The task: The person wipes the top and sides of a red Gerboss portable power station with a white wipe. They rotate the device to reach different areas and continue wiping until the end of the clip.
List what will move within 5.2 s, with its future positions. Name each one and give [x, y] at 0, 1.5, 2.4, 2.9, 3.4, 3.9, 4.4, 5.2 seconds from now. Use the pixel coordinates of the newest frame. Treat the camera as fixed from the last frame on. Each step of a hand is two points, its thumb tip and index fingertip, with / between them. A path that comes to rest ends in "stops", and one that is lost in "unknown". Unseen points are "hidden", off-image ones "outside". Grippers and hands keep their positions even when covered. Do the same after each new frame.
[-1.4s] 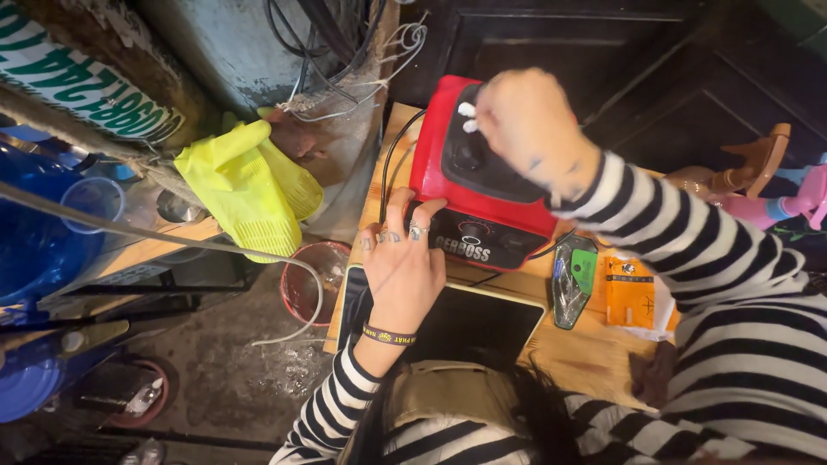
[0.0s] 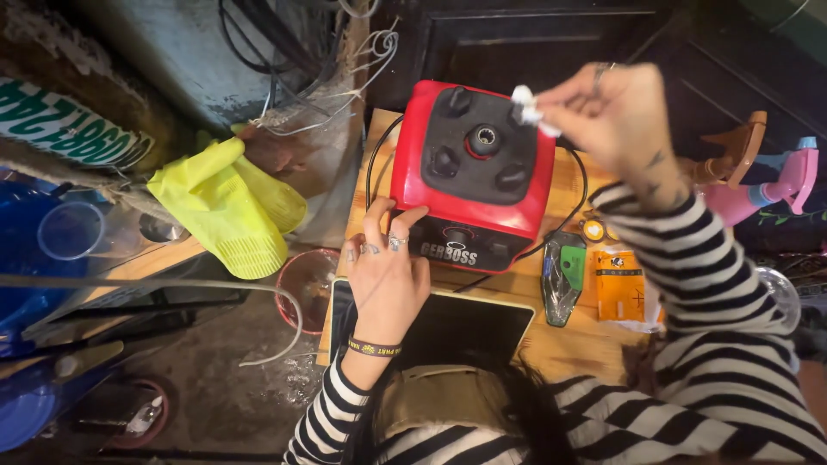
small crumpled white wipe: [530, 111] [421, 174] [429, 170] [441, 179] [426, 120] [437, 129] [465, 145] [355, 423]
left hand: [409, 262]/[423, 213] [412, 262]/[419, 214] [407, 266]/[420, 214] [403, 260]/[423, 213] [410, 264]/[423, 209] [408, 268]/[425, 212] [408, 273]/[422, 217] outside
right hand: [532, 109]/[536, 99] [435, 177]/[437, 178] [431, 150]/[428, 154] [445, 141]/[426, 164] [449, 111]/[444, 107] [456, 133]/[467, 158] [502, 143]/[498, 174] [367, 448]/[373, 444]

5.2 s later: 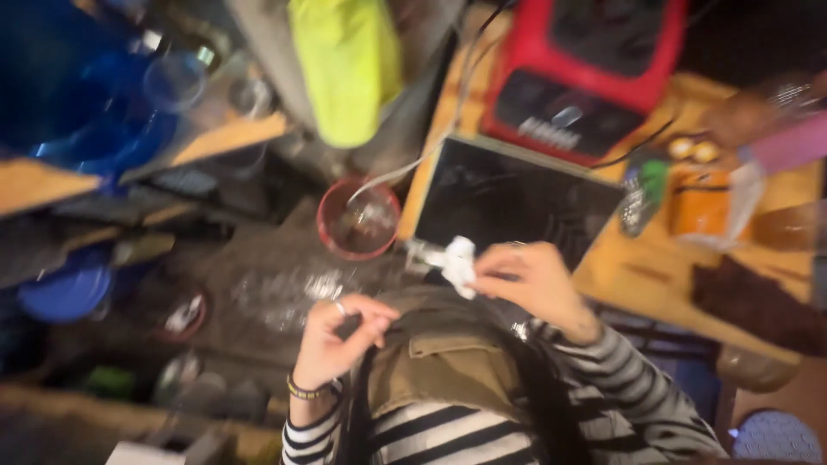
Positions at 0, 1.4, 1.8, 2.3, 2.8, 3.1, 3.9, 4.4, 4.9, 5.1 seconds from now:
larger white wipe: hidden [779, 199] [809, 199] outside [688, 87] [680, 57] outside [715, 94] [610, 67] [556, 60]
red Gerboss appliance base: [584, 71] [584, 71] [584, 71] [584, 71] [610, 61] [616, 50] [620, 57] [624, 61] [601, 51] [586, 59]
left hand: [386, 318]/[392, 318] [745, 266]/[757, 192] [717, 251]/[737, 161] [724, 214]/[706, 160] [618, 96]/outside [629, 86]/outside [639, 91]/outside [649, 93]/outside [570, 98]/[523, 3] [552, 109]/[510, 25]
right hand: [470, 286]/[474, 285] [785, 251]/[781, 243] outside outside [710, 111]/[698, 108] [712, 79]/[700, 77] outside/[726, 1] [727, 117]/[707, 117] [623, 86]/[615, 76] [573, 84]/[565, 68]

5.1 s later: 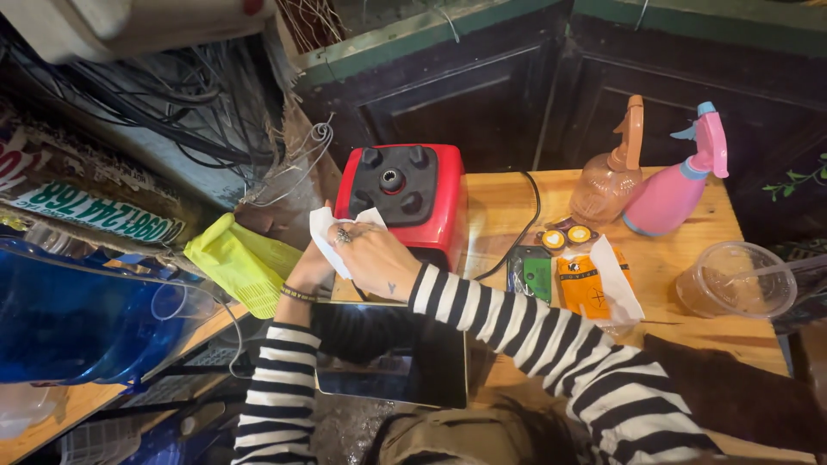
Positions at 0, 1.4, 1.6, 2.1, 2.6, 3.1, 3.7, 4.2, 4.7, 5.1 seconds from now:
larger white wipe: [335, 235] [335, 164] [360, 134] [433, 35] [348, 148] [366, 141] [409, 140] [441, 176] [436, 178] [429, 132]
left hand: [370, 258]/[333, 207] [361, 261]/[347, 226] [360, 261]/[344, 220] [365, 241]/[324, 197] [393, 259]/[325, 187] [399, 251]/[328, 185] [399, 247]/[328, 181] [400, 250]/[329, 183] [404, 250]/[332, 183] [397, 247]/[332, 179]
right hand: [345, 251]/[337, 241] [320, 182]/[330, 170] [330, 144]/[348, 150] [450, 32]/[460, 31] [352, 140]/[345, 142] [375, 122]/[376, 130] [425, 145]/[417, 128] [462, 193]/[451, 173] [446, 185]/[439, 176] [444, 131]/[441, 131]

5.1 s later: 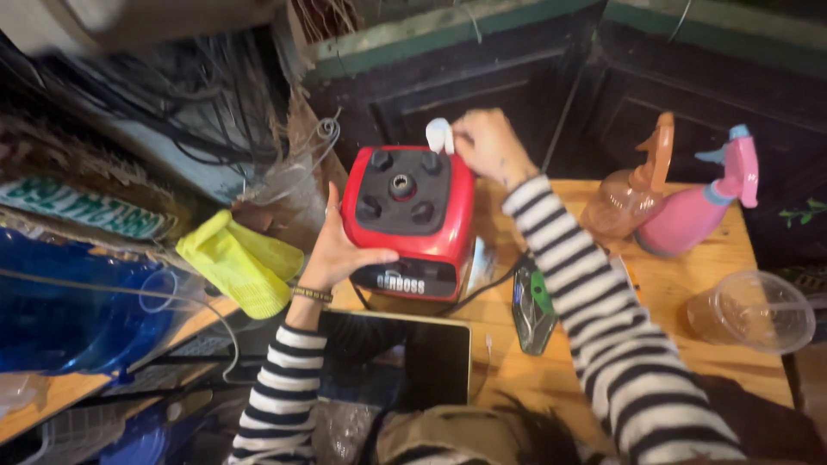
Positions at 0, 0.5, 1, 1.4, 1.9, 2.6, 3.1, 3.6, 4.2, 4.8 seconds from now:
larger white wipe: [439, 134] [408, 160] [413, 165] [420, 176] [419, 168] [423, 167] [426, 165] [429, 165] [429, 175] [439, 138]
right hand: [455, 135]/[452, 135] [430, 170]/[433, 163] [431, 166]/[431, 156] [433, 184]/[435, 176] [427, 175]/[423, 156] [429, 179]/[427, 168] [430, 184]/[431, 179] [436, 184]/[439, 181] [432, 180]/[431, 175] [445, 143]/[440, 141]

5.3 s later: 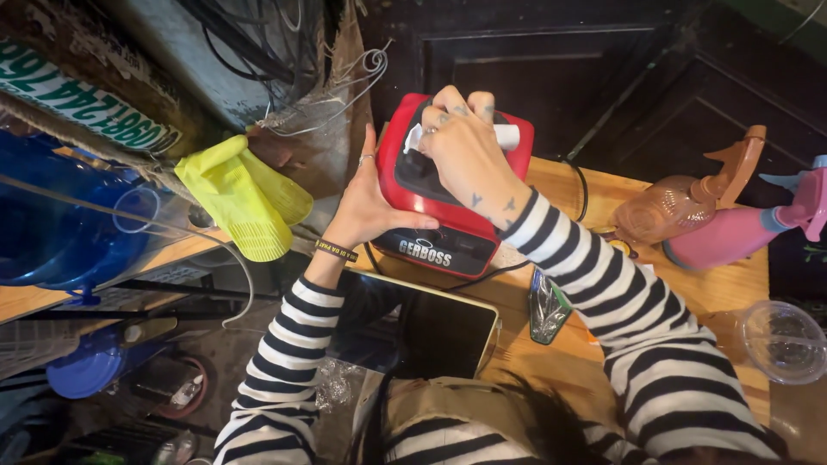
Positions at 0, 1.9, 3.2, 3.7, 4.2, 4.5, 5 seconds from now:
larger white wipe: [417, 138] [455, 78] [553, 92] [409, 97] [566, 142] [539, 125] [506, 154]
red Gerboss appliance base: [450, 186] [434, 189] [431, 180] [433, 185] stops
right hand: [417, 154]/[421, 153] [474, 85]/[455, 92] [572, 85]/[560, 78] [451, 96]/[421, 97] [573, 126]/[597, 123] [557, 122]/[552, 114] [523, 149]/[523, 120]

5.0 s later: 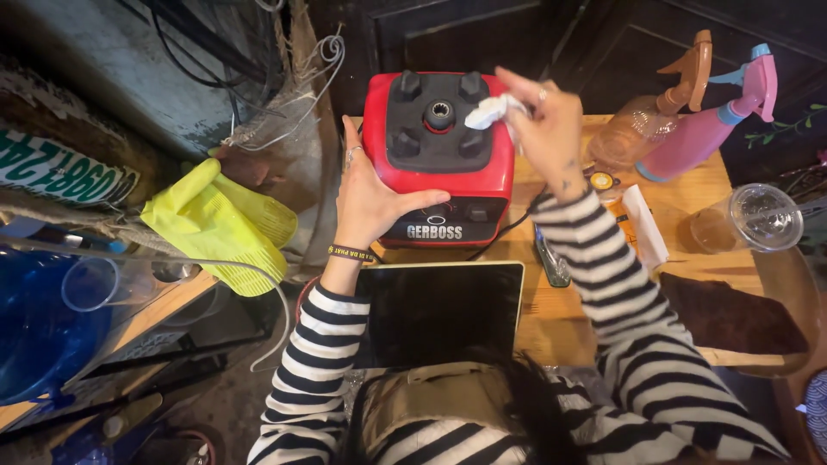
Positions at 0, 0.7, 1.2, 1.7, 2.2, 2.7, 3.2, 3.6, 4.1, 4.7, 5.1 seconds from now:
larger white wipe: [491, 111] [522, 32] [349, 157] [546, 78] [504, 199] [386, 186] [384, 161] [385, 113] [435, 70] [382, 84] [383, 106]
left hand: [446, 198]/[338, 118] [444, 196]/[340, 115] [431, 189]/[324, 124] [411, 205]/[347, 151] [458, 193]/[471, 175] [381, 183]/[353, 159] [386, 151]/[374, 145] [379, 107]/[377, 104] [434, 66]/[432, 60] [382, 78]/[381, 68] [380, 100]/[375, 93]
right hand: [507, 102]/[500, 73] [556, 34]/[551, 25] [376, 182]/[386, 177] [576, 116]/[561, 99] [525, 184]/[532, 155] [539, 121]/[559, 75] [484, 98]/[506, 61] [484, 98]/[506, 58] [524, 79]/[515, 58] [537, 79]/[512, 62] [529, 79]/[503, 67]

